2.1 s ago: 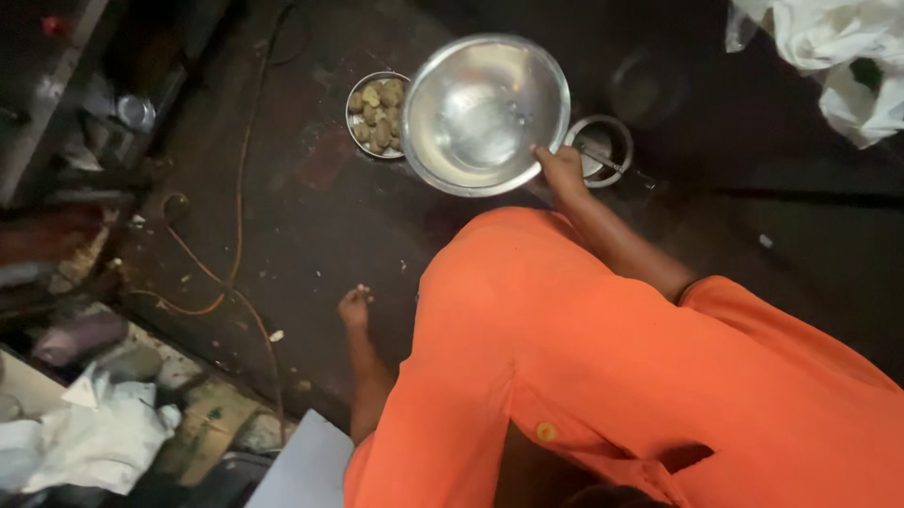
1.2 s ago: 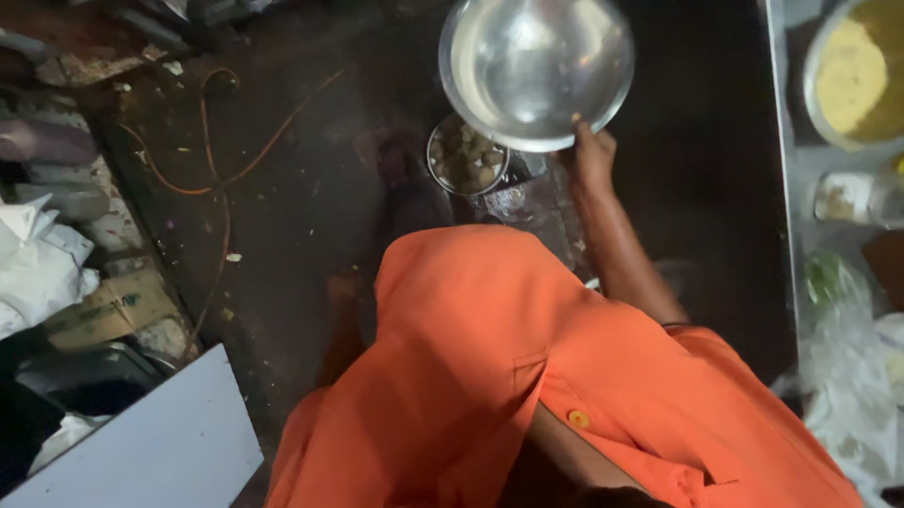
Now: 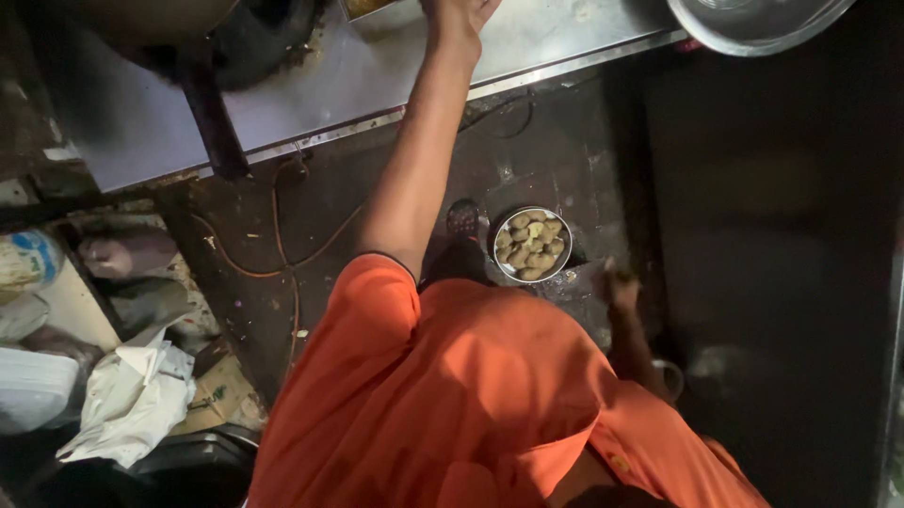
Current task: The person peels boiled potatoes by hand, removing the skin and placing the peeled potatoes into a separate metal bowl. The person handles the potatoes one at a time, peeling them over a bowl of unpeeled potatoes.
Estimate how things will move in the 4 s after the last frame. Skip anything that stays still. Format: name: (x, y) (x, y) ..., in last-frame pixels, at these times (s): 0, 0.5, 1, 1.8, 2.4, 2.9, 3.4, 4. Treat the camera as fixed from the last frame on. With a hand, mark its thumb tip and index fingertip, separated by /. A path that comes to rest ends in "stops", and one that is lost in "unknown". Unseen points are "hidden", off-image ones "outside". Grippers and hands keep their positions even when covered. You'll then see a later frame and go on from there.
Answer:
round metal pan of boiled potatoes: (533, 244) (533, 244) (533, 244) (533, 244) (492, 174) (503, 201) (510, 184) (494, 80)
right hand: (610, 240)/(603, 251) (561, 257)/(561, 262) (546, 281)/(544, 283) (525, 230)/(530, 232) (522, 215)/(529, 222) (539, 263)/(545, 281) (572, 230)/(579, 246) (552, 85)/(566, 87)

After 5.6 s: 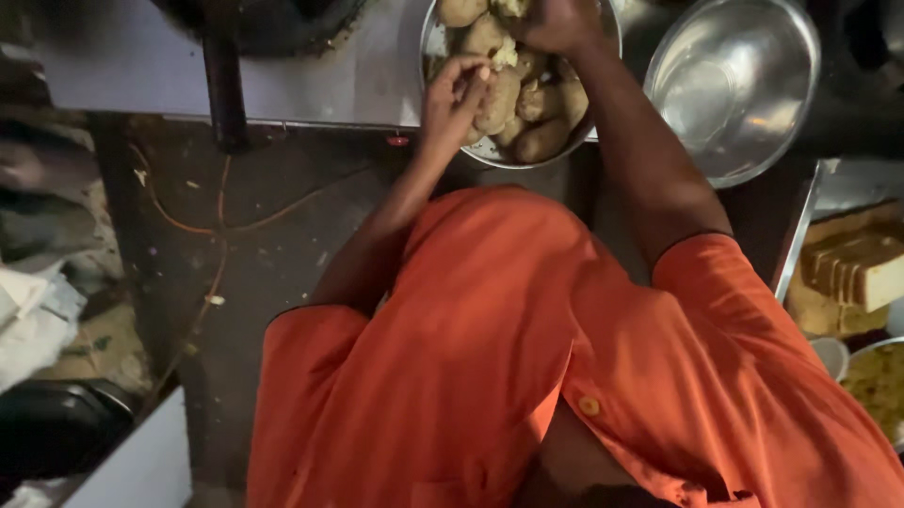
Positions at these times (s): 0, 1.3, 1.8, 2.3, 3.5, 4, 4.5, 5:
oblong boiled potato: (496, 99) (481, 42) (499, 46) (471, 33) (468, 41) (477, 51) (477, 50) (470, 49)
left hand: (484, 73)/(486, 61) (503, 25)/(485, 0) (509, 31)/(507, 7) (472, 20)/outside (465, 22)/(503, 8) (484, 33)/(501, 28) (483, 32)/(499, 26) (467, 22)/(498, 24)

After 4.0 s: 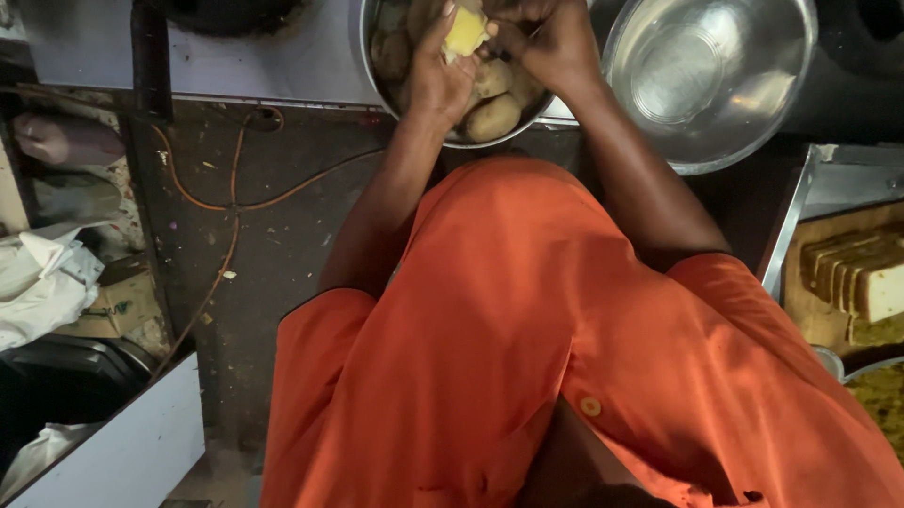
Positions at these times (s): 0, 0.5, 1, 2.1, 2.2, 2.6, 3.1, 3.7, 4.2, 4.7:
left hand: (444, 14)/(464, 7) (446, 13)/(465, 5) (424, 4)/(458, 3) (441, 7)/(468, 7) (437, 6)/(466, 8) (447, 6)/(474, 11) (454, 6)/(478, 7) (430, 8)/(457, 4) (416, 4)/outside (422, 1)/outside
right hand: (491, 30)/(495, 17) (497, 27)/(508, 14) (532, 24)/(536, 3) (515, 9)/outside unknown

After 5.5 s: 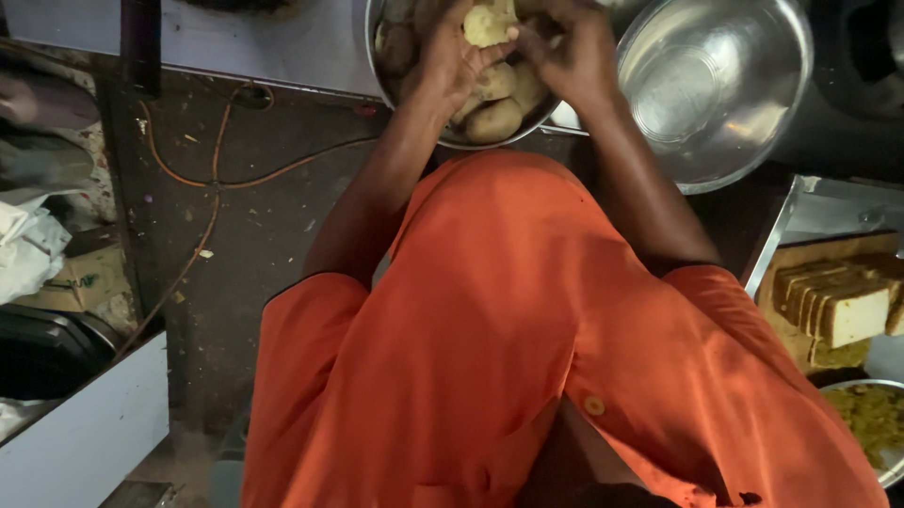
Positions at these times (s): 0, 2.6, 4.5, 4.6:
oblong boiled potato: (489, 23) (488, 28) (505, 35) (505, 34)
left hand: (468, 1)/(497, 10) (477, 18)/outside (491, 28)/outside (488, 27)/outside
right hand: (514, 38)/(517, 12) (544, 14)/(541, 1) unknown

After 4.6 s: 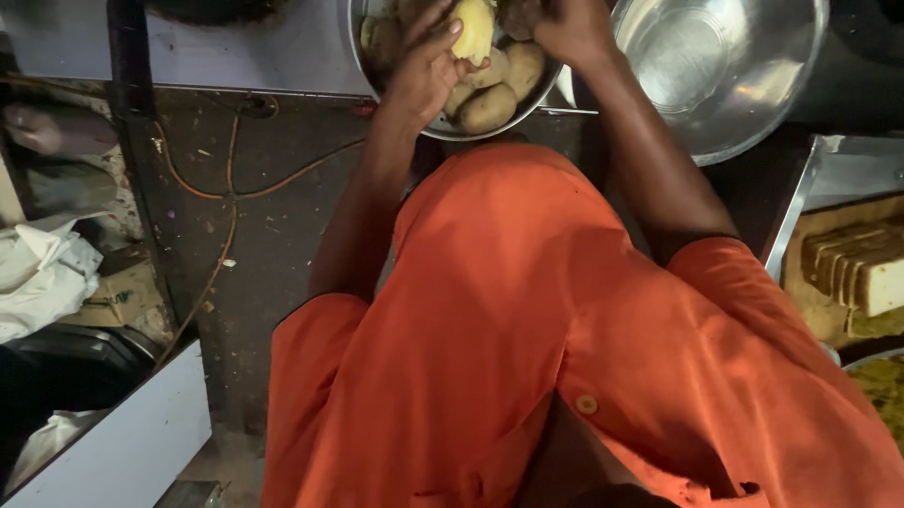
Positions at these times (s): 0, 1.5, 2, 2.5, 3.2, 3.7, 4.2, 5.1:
oblong boiled potato: (472, 28) (463, 36) (465, 40) (462, 43) (459, 36) (462, 38) (455, 40) (455, 37)
left hand: (453, 26)/outside (452, 34)/outside (463, 40)/outside (449, 34)/(452, 7) (449, 23)/(449, 6) (452, 23)/(449, 5) (436, 18)/(456, 14) (445, 20)/(445, 5)
right hand: (535, 9)/outside (520, 7)/(519, 2) (493, 36)/(497, 17) (503, 20)/(507, 10) (485, 35)/(496, 19) (489, 31)/(496, 22) (503, 35)/(504, 20) (481, 40)/(485, 22)

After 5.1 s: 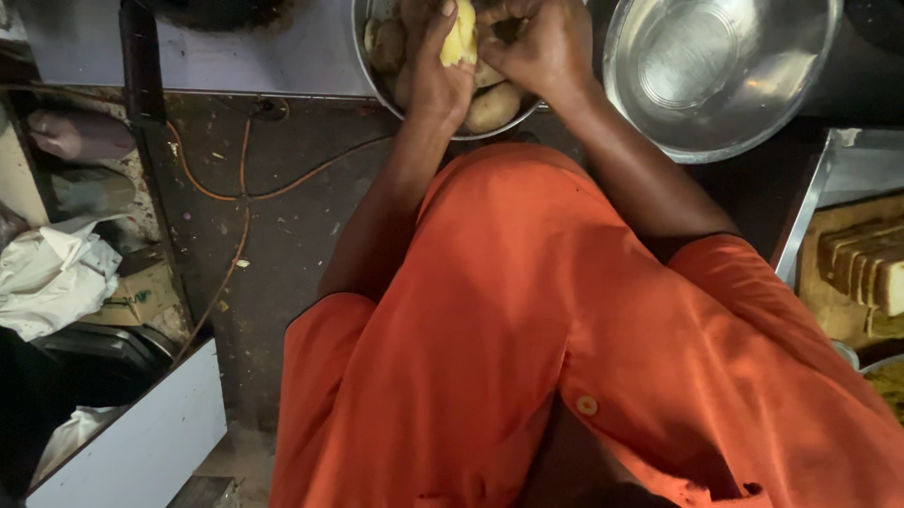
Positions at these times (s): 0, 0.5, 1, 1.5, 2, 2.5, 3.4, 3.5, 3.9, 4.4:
oblong boiled potato: (458, 31) (458, 50) (456, 58) (462, 60) (468, 77) (458, 69) (425, 60) (431, 60) (442, 63) (446, 65)
left hand: (448, 14)/outside (436, 11)/(458, 9) (458, 51)/outside (489, 83)/outside (488, 103)/(472, 7) (474, 88)/outside (395, 46)/outside (400, 52)/(437, 0) (430, 58)/(454, 7) (435, 58)/(463, 3)

